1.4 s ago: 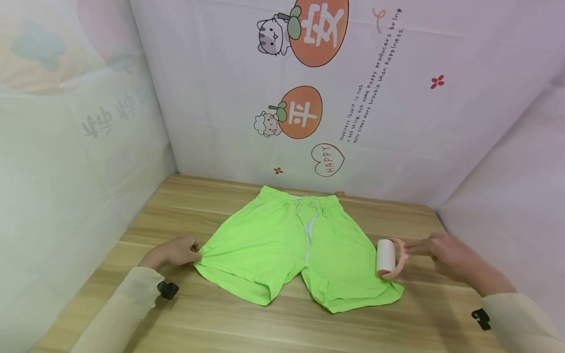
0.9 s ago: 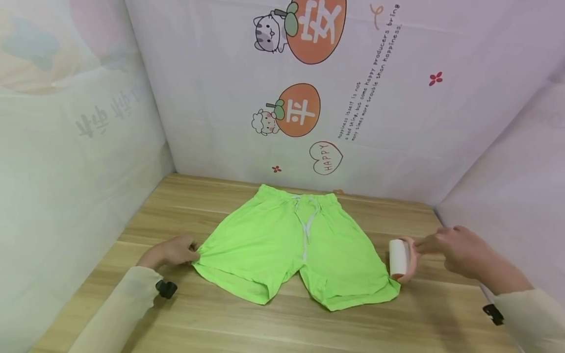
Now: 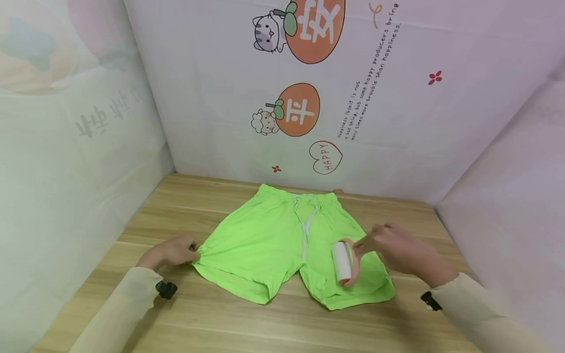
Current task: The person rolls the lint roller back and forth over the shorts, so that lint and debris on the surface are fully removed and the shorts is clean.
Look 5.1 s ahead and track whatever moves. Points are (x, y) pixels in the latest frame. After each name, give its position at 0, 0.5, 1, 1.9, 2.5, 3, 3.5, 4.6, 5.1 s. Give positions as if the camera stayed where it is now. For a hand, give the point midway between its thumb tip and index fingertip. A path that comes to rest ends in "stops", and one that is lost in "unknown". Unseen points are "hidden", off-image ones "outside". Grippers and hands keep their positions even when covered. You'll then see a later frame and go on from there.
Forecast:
pink lint roller with white roll: (346, 262) (308, 254) (282, 248) (226, 253) (213, 253) (252, 265) (296, 263) (386, 274) hidden
right hand: (376, 252) (338, 242) (307, 236) (255, 245) (248, 251) (287, 255) (331, 255) (426, 274) unknown

